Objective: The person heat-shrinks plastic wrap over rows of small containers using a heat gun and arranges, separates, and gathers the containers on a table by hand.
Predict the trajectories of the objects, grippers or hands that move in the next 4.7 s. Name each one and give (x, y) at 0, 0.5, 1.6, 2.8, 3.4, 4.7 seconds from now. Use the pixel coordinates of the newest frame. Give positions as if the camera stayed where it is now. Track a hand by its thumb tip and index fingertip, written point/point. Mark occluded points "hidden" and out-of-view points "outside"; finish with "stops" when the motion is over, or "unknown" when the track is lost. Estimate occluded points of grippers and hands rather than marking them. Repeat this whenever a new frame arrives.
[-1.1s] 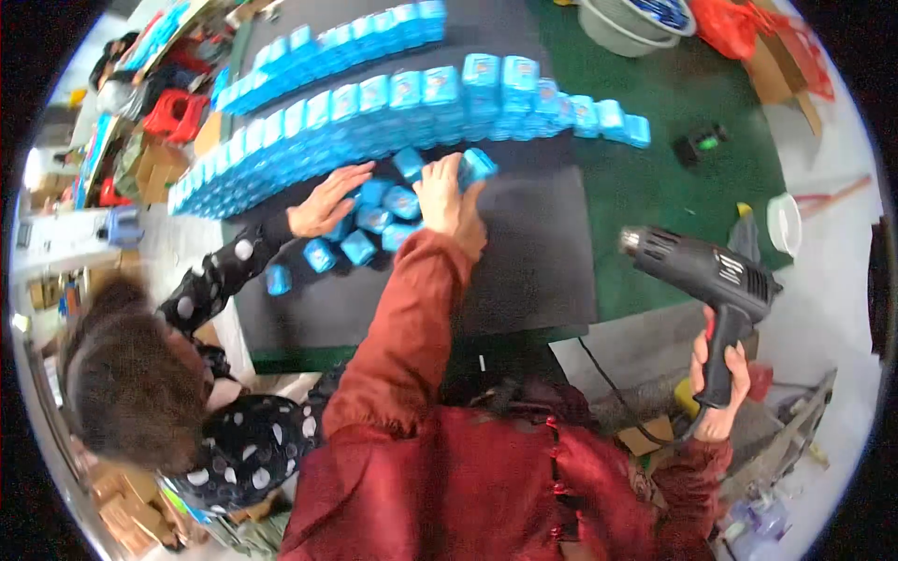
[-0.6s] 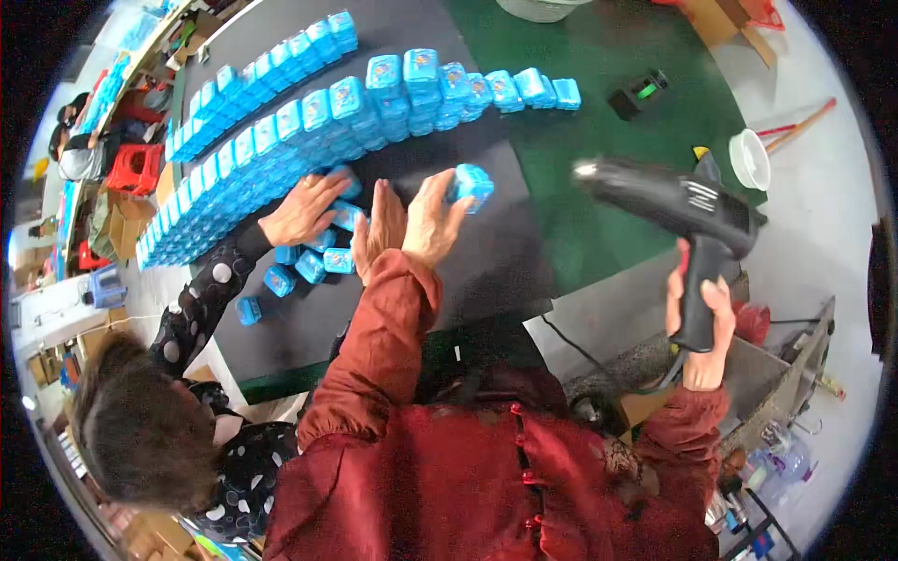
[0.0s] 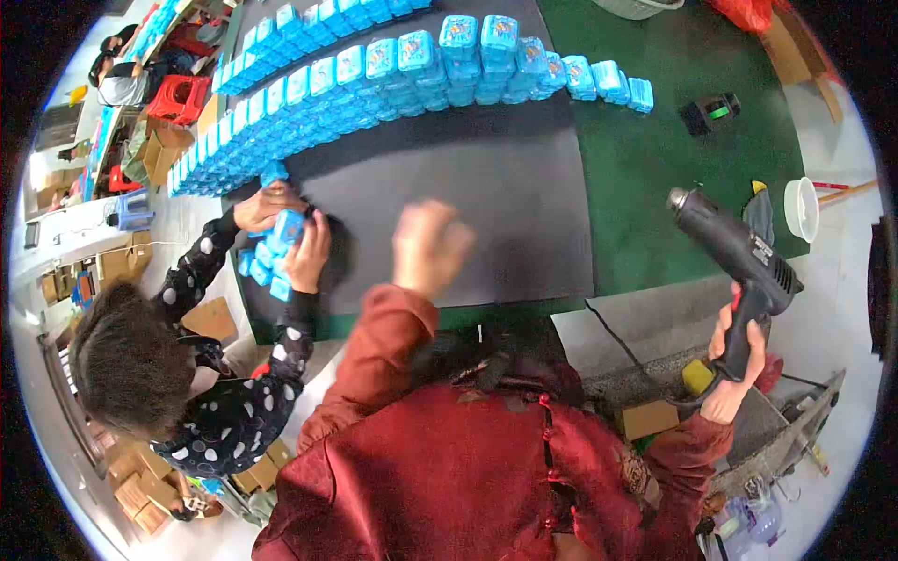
black corded heat gun: (739, 255) (850, 252) hidden outside hidden outside
left hand: (464, 237)/(454, 212) (570, 388)/(568, 380) (224, 388)/(236, 413) (198, 14)/(212, 2) outside (231, 119)/(233, 96)
right hand: (748, 321)/(735, 285) (843, 378)/(835, 312) unknown

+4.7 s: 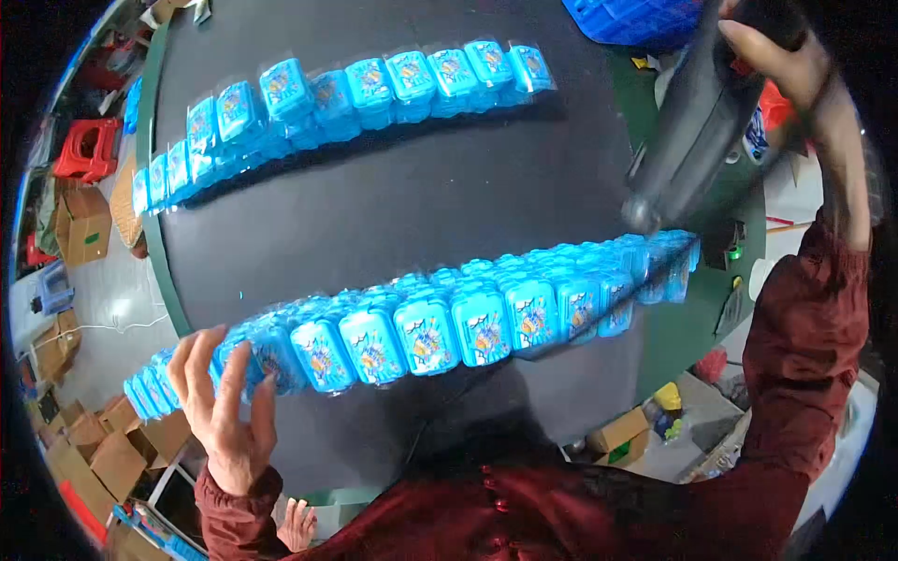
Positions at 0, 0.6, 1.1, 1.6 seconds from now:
black corded heat gun: (702, 112) (494, 77) (254, 140) (270, 120)
left hand: (270, 386)/(258, 349) (281, 404)/(255, 367) (291, 397)/(274, 365) (282, 398)/(265, 373)
right hand: (733, 28)/(727, 14) outside (221, 52)/(230, 25) (271, 42)/(275, 5)

